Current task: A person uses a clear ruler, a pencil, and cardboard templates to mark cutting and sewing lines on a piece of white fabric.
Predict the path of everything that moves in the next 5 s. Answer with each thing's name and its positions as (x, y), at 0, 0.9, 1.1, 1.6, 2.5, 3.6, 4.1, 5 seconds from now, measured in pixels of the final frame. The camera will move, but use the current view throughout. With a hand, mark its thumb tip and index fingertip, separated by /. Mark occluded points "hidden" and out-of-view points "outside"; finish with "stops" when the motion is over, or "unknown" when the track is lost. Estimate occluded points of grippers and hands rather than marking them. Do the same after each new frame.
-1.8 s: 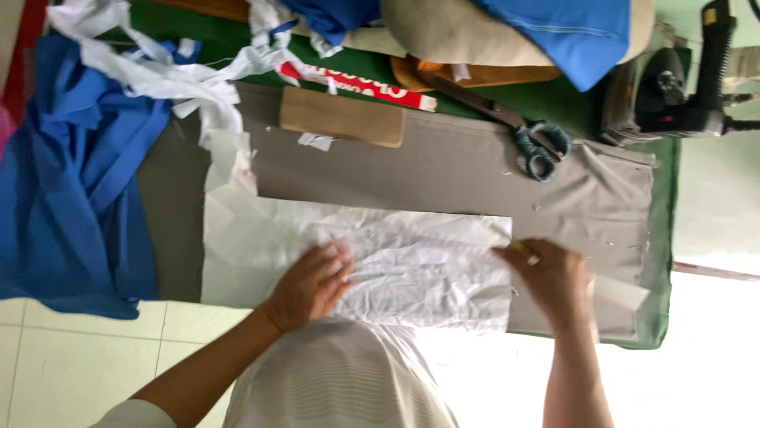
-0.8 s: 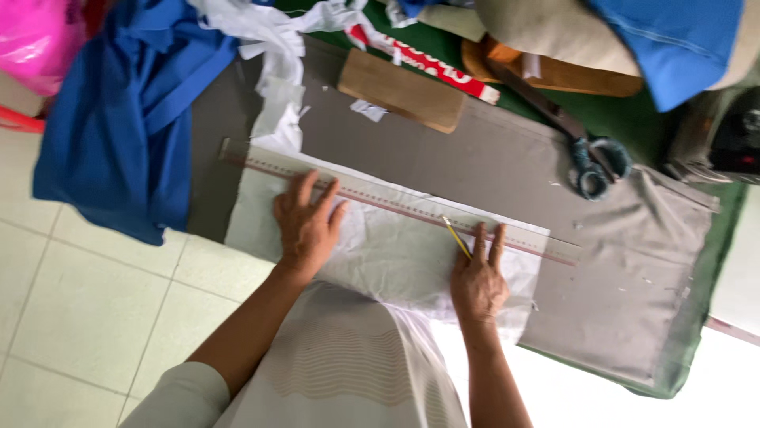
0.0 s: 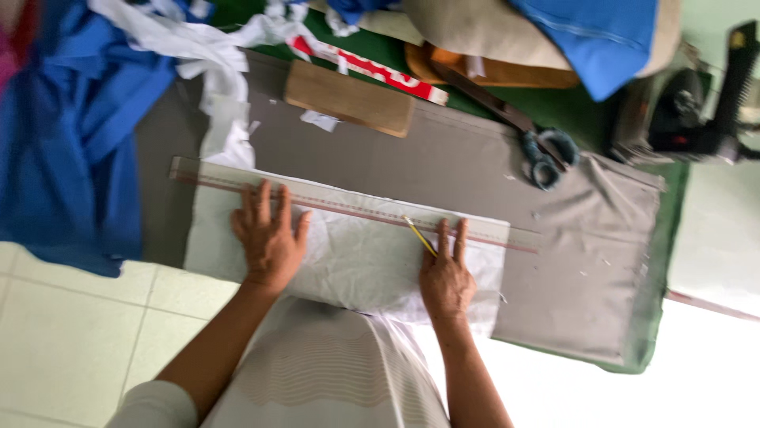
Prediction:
yellow and black pencil: (427, 244) (426, 247) (425, 243) (432, 240) (322, 164) (413, 175) (494, 203) (570, 232)
left hand: (310, 221)/(286, 196) (321, 226)/(302, 201) (329, 228)/(301, 199) (343, 244)/(330, 204) stops
right hand: (428, 256)/(444, 227) (425, 257)/(443, 229) (426, 256)/(443, 227) (429, 250)/(448, 227) (290, 176)/(286, 172) (381, 196)/(381, 192) (454, 216)/(450, 208) (529, 239)/(525, 227)

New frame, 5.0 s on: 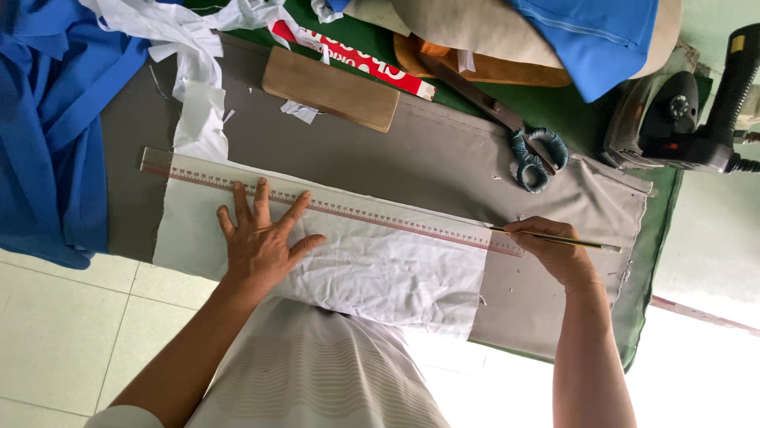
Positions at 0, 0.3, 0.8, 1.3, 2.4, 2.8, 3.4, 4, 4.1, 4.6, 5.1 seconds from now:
yellow and black pencil: (555, 238) (559, 242) (522, 255) (489, 277) (528, 219) (552, 227) (548, 224) (315, 167) (303, 162) (270, 152) (544, 215)
left hand: (321, 244)/(307, 200) (321, 245)/(307, 199) (320, 244)/(307, 199) (380, 246)/(366, 212) (415, 279)/(406, 232) (414, 280)/(405, 230) (416, 280)/(406, 230) (405, 283)/(399, 237) (397, 277)/(394, 244) (405, 270)/(400, 232) (398, 263)/(394, 229)
right hand: (512, 243)/(510, 231) (516, 246)/(515, 234) (516, 246)/(512, 250) (480, 260)/(483, 257) (496, 230)/(494, 221) (514, 232)/(509, 224) (511, 232)/(510, 227) (292, 184)/(283, 177) (281, 179)/(273, 172) (246, 170)/(253, 169) (528, 219)/(517, 220)

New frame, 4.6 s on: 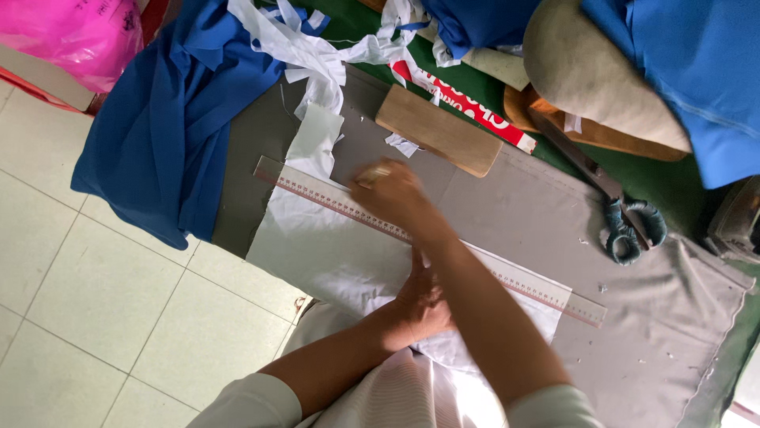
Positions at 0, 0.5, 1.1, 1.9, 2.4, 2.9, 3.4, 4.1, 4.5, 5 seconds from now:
long clear ruler with red markings: (424, 240) (425, 236) (414, 259) (552, 346) (532, 369) (528, 378) (525, 379) (520, 209) (376, 191) (392, 199)
yellow and black pencil: (370, 176) (635, 291) (601, 407) outside outside (583, 364) outside (538, 412) (529, 359) (502, 298)
left hand: (477, 315)/(477, 275) (468, 305)/(472, 272) (391, 271)/(396, 248) (535, 371)/(546, 293) (526, 368)/(551, 311) (527, 368)/(551, 311) (522, 362)/(552, 310) (532, 307)/(536, 271) (405, 208)/(420, 188) (412, 224)/(428, 206)
right hand: (347, 189)/(350, 188) (616, 292)/(601, 288) (597, 377)/(594, 363) outside (584, 416)/(579, 390) (578, 344)/(577, 327) (562, 419)/(537, 408) (512, 383)/(525, 386) (509, 331)/(532, 334) (478, 287)/(503, 286)

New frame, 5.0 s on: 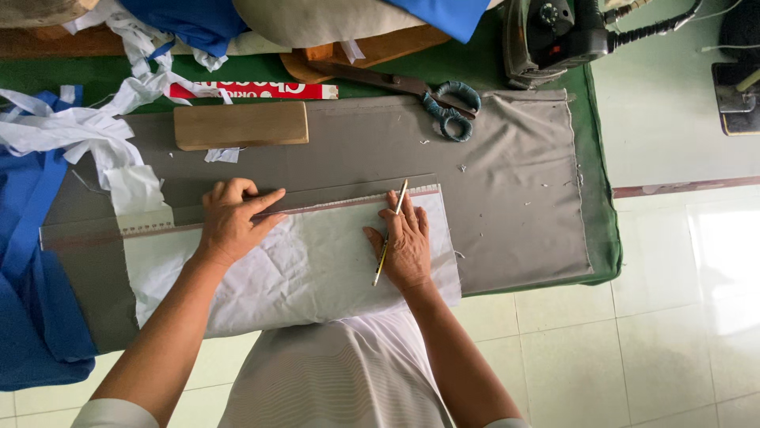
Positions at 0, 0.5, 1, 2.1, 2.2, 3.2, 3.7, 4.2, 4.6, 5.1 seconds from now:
long clear ruler with red markings: (241, 212) (239, 212) (236, 217) (229, 216) (226, 217) (228, 214) (228, 214) (170, 352) (192, 362) (206, 373)
yellow and black pencil: (389, 232) (391, 232) (399, 230) (339, 237) (302, 265) (251, 271) (256, 268) (336, 246) (234, 299) (263, 227)
left hand: (281, 221)/(282, 198) (282, 219)/(283, 198) (210, 237)/(197, 212) (199, 238)/(188, 217) (199, 240)/(188, 218) (205, 235)/(187, 215) (205, 234)/(184, 218) (170, 366)/(165, 357) (244, 315)/(227, 282) (224, 297)/(209, 278)
right hand: (366, 236)/(384, 222) (369, 234)/(385, 222) (379, 231)/(389, 220) (335, 244)/(330, 196) (287, 244)/(274, 239) (228, 247)/(225, 241) (231, 248)/(227, 242) (308, 226)/(325, 226) (195, 290)/(199, 272) (229, 235)/(225, 228)

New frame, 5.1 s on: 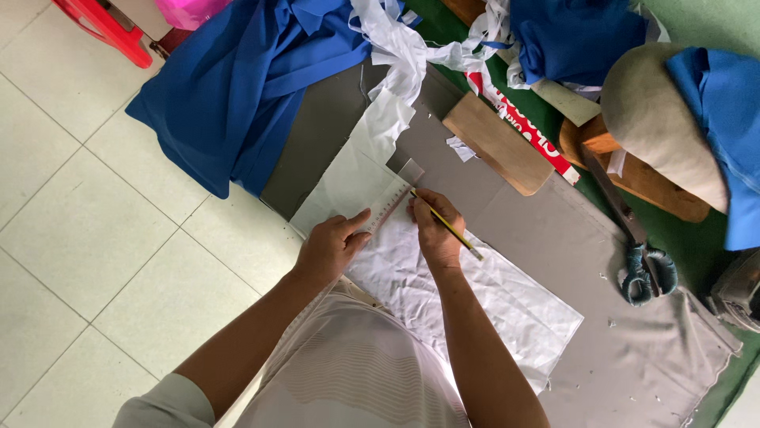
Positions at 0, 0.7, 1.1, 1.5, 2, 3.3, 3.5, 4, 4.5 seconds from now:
long clear ruler with red markings: (323, 288) (319, 298) (318, 299) (319, 296) (332, 154) (393, 131) stops
yellow and black pencil: (446, 225) (442, 220) (440, 223) (443, 233) (551, 293) (573, 326) (477, 286) (469, 255) (439, 281)
cardboard strip template, red print on one side: (522, 125) (522, 125) (522, 125) (522, 125) (522, 125) (477, 269) (455, 268) (455, 238) (465, 245)
left hand: (367, 241)/(370, 218) (367, 242)/(369, 221) (367, 242)/(369, 220) (366, 242)/(367, 219) (440, 215)/(473, 202) (462, 261)/(468, 269) (455, 289)/(456, 288) (418, 256)/(424, 227) (421, 267)/(427, 230)
right hand: (419, 207)/(418, 198) (407, 217)/(401, 212) (405, 214)/(402, 210) (397, 223)/(395, 241) (529, 290)/(498, 294) (549, 318)/(566, 304) (473, 308)/(483, 284) (469, 276)/(480, 256) (442, 286)/(464, 263)

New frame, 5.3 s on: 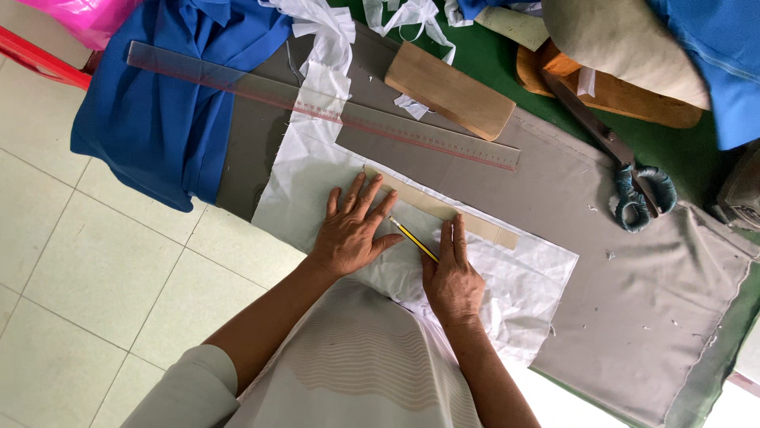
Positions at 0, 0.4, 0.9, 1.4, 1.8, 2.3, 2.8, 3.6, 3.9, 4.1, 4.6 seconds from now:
yellow and black pencil: (420, 245) (422, 244) (421, 245) (425, 247) (462, 246) (481, 244) (480, 243) (478, 251) (479, 253) (479, 253) (527, 201)
left hand: (403, 243)/(396, 199) (404, 246)/(396, 200) (403, 240)/(395, 199) (412, 234)/(411, 204) (414, 234)/(410, 204) (419, 236)/(409, 205) (417, 242)/(410, 202) (426, 243)/(413, 204) stops
right hand: (423, 258)/(447, 227) (425, 259)/(447, 228) (425, 256)/(448, 228) (430, 256)/(452, 230) (463, 260)/(481, 240) (485, 258)/(491, 246) (487, 258)/(490, 246) (482, 261)/(489, 246) (482, 261)/(489, 246) (480, 261)/(490, 246) (501, 186)/(472, 204)

